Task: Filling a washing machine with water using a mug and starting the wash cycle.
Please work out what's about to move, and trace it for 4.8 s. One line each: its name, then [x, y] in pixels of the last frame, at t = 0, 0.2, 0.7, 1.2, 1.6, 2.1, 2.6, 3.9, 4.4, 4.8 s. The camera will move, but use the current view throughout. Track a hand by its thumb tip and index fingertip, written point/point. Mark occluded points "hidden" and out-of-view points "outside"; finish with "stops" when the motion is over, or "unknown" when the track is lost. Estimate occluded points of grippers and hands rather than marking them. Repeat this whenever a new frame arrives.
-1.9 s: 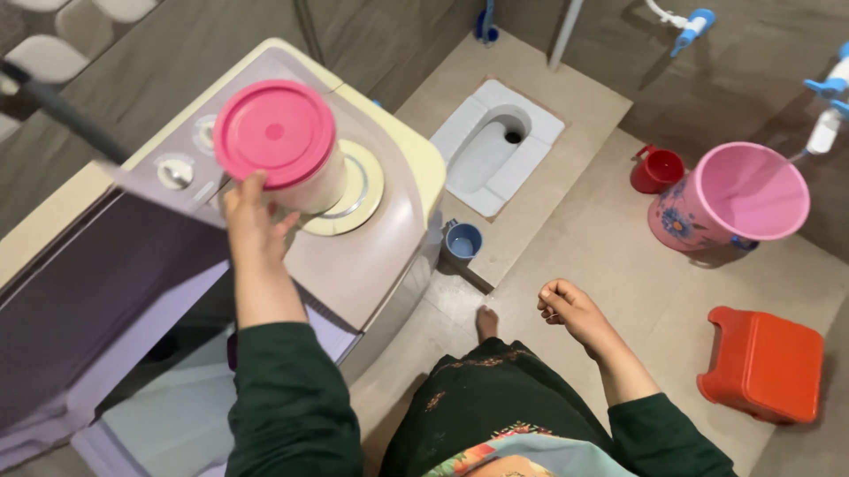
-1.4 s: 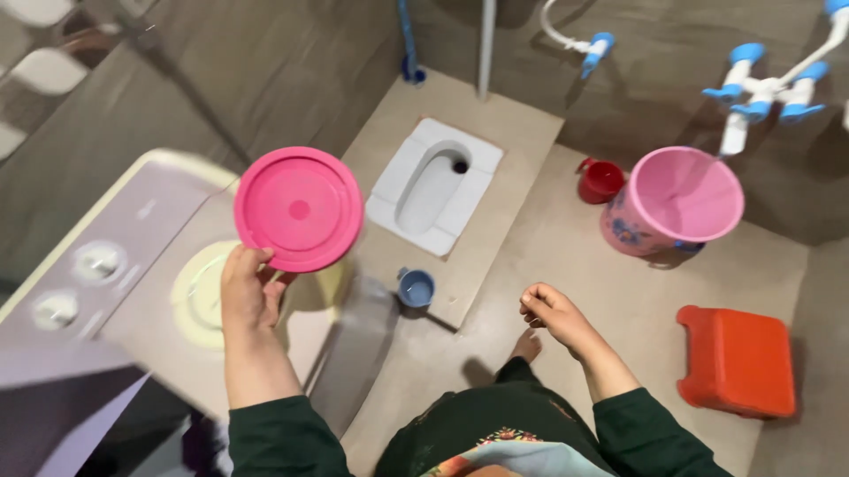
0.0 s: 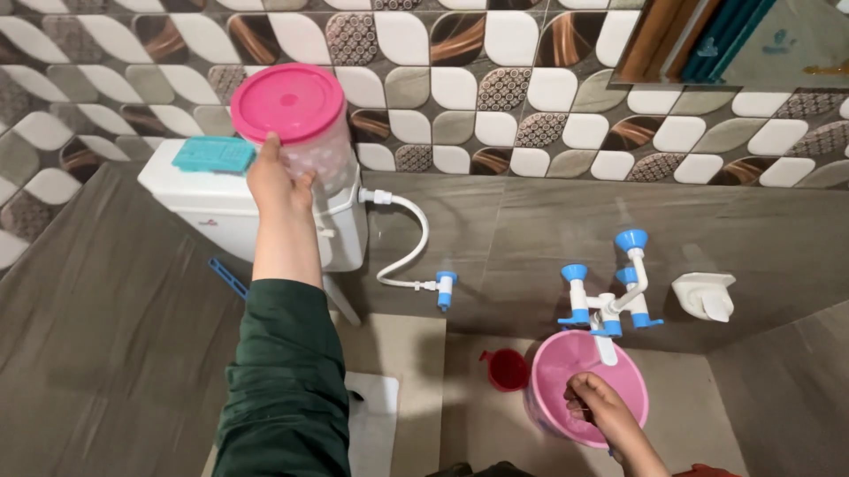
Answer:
plastic container with pink lid: [297, 127] [289, 120] [324, 151] hidden hidden hidden hidden hidden hidden hidden
red plastic mug: [507, 370] [507, 370] [507, 370] [507, 370] [507, 370] [507, 370] [507, 370] [511, 438] [509, 443] [520, 420]
left hand: [274, 137]/[278, 143] [264, 130]/[271, 132] [415, 263]/[416, 266] [612, 396]/[610, 396] [637, 423]/[639, 421] [625, 458]/[627, 455] [556, 476]/[546, 473] [491, 443]/[495, 448] [488, 472]/[495, 469] [517, 458]/[518, 463]
right hand: [578, 381]/[569, 389] [578, 371]/[571, 381] [585, 402]/[580, 406] [696, 417]/[695, 429] [715, 380]/[704, 379] [681, 396]/[673, 400] [607, 465]/[596, 443] [593, 471]/[580, 458] [584, 400]/[577, 402] [599, 361]/[595, 363]

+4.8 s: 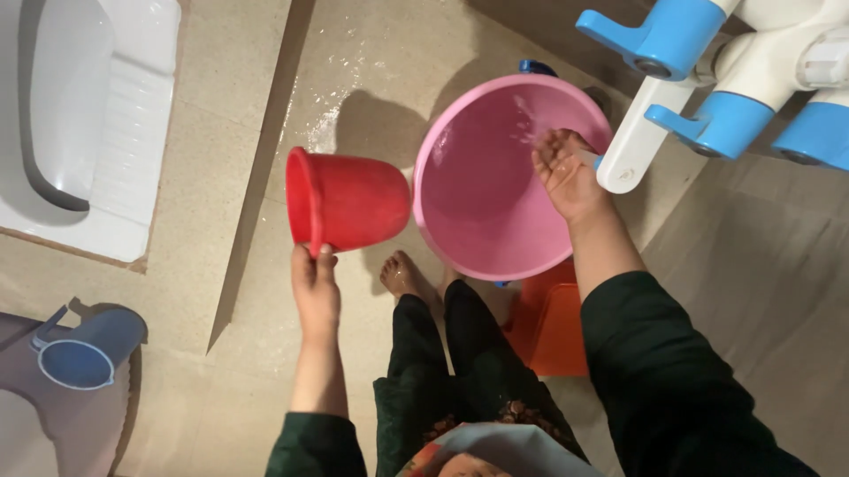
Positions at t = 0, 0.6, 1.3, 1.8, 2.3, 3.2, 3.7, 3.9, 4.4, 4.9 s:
red plastic mug: [348, 201] [521, 251] [496, 154] [476, 161] [466, 178] outside outside outside outside outside
pink floral bucket: [513, 178] [513, 178] [512, 166] [522, 168] [518, 172] [488, 111] stops
left hand: [325, 247]/[328, 251] [472, 287]/[480, 271] [419, 204]/[417, 164] [424, 212]/[417, 172] [425, 211]/[412, 170] [381, 458]/[408, 396] outside outside outside outside
right hand: [573, 132]/[561, 134] [523, 227]/[526, 182] [508, 178]/[530, 167] [462, 184]/[482, 172] [497, 190]/[495, 194] outside/[587, 453] outside outside outside outside

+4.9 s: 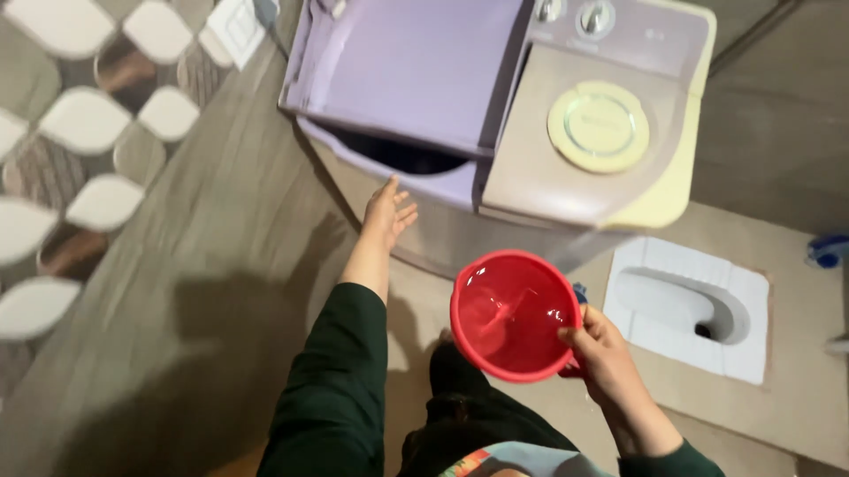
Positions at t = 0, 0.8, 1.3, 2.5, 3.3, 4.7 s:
red plastic mug: [515, 317] [523, 201] [507, 213] [439, 140] [397, 122] [441, 157]
purple and cream washing machine lid: [405, 73] [423, 40] outside [435, 19] stops
left hand: [393, 173]/[391, 180] [399, 133]/[395, 125] [424, 87]/[427, 84] [365, 81]/[369, 80] [324, 110]/[331, 98] [321, 113]/[329, 104]
right hand: [563, 329]/[561, 326] [572, 211]/[566, 199] [544, 232]/[546, 227] [472, 149]/[479, 149] [401, 104]/[421, 115] [484, 162]/[481, 160]

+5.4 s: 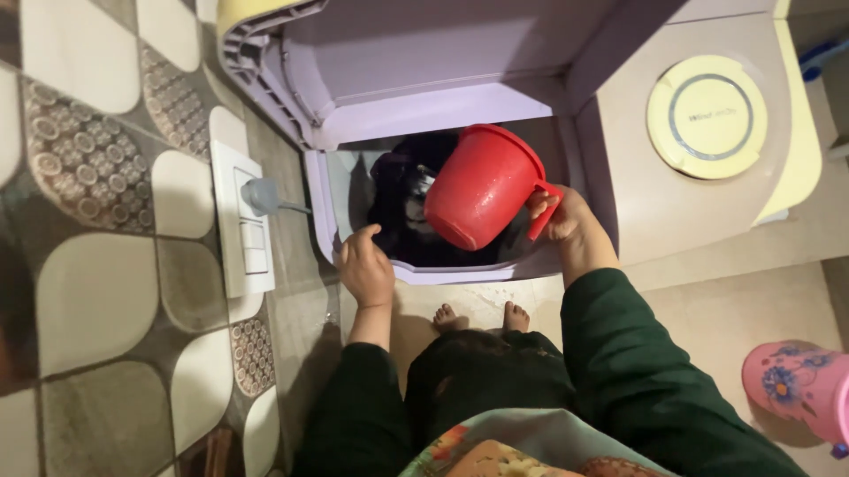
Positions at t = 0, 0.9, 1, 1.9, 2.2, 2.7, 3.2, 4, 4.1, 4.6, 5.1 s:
red plastic mug: [484, 187] [778, 378] [823, 425] outside outside outside [816, 392] [748, 380] [740, 384] outside outside
pink floral bucket: [800, 387] [800, 387] [800, 387] [800, 387] [800, 387] [800, 387] [837, 405] outside outside outside outside
left hand: [369, 241]/[375, 226] [577, 289]/[583, 278] [637, 313]/[642, 304] outside outside [836, 399]/[825, 373] [822, 384]/[824, 356] [824, 385]/[827, 357] [824, 386]/[821, 357] [804, 381]/[804, 367] outside
right hand: [540, 184]/[540, 188] outside/[838, 400] outside outside outside outside [795, 396]/[810, 402] [755, 400]/[777, 401] [756, 407]/[758, 411] outside outside

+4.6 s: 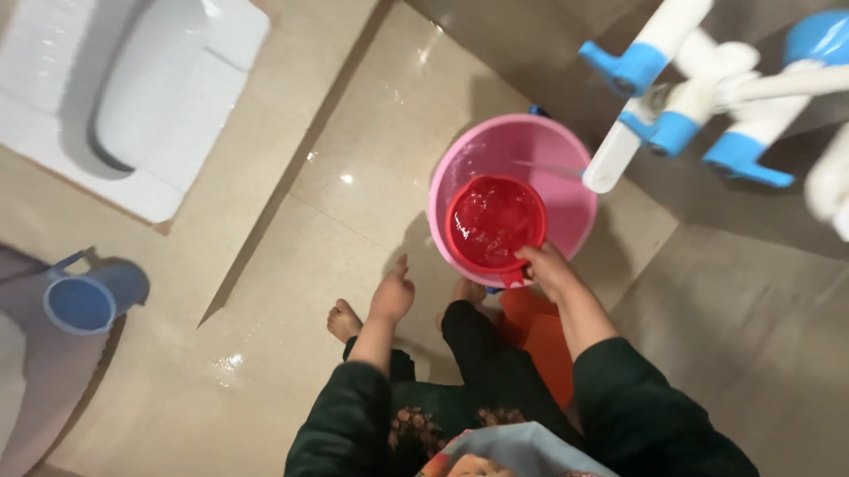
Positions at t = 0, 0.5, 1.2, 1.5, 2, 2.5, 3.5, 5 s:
red plastic mug: [495, 225] [330, 343] outside outside outside outside outside outside
left hand: [402, 282]/[403, 253] [359, 429]/[347, 390] outside outside outside outside outside outside
right hand: [518, 252]/[513, 243] [376, 378]/[370, 369] outside outside outside outside outside outside

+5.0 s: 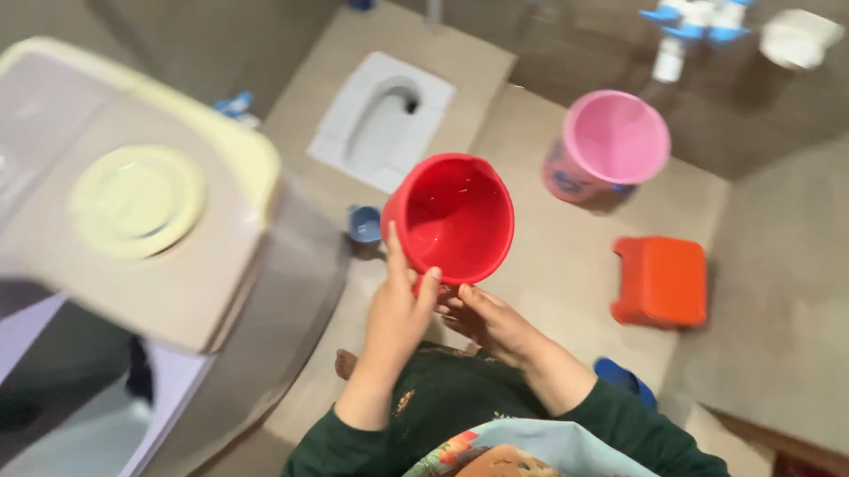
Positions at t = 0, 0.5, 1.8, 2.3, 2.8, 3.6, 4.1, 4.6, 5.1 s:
red plastic mug: [450, 220] [646, 205] [606, 154] [594, 150] [599, 147] [591, 148] [614, 117] [530, 140] [405, 270]
pink floral bucket: [608, 146] [608, 146] [604, 153] [610, 118] [611, 116] [604, 127] [602, 128] [602, 128] hidden
left hand: [433, 273]/[386, 224] [613, 269]/[614, 235] [587, 177]/[570, 184] [600, 132]/[595, 138] [601, 132]/[593, 136] [576, 164]/[570, 160] [565, 188]/[561, 185] [521, 212]/[515, 203] [451, 315]/[409, 324]
right hand: [466, 290]/[436, 289] [643, 246]/[615, 239] [612, 167]/[620, 150] [606, 163]/[598, 154] [594, 154]/[592, 151] [608, 155]/[602, 158] [643, 120]/[636, 124] [567, 130]/[564, 135] [435, 235]/[436, 241]

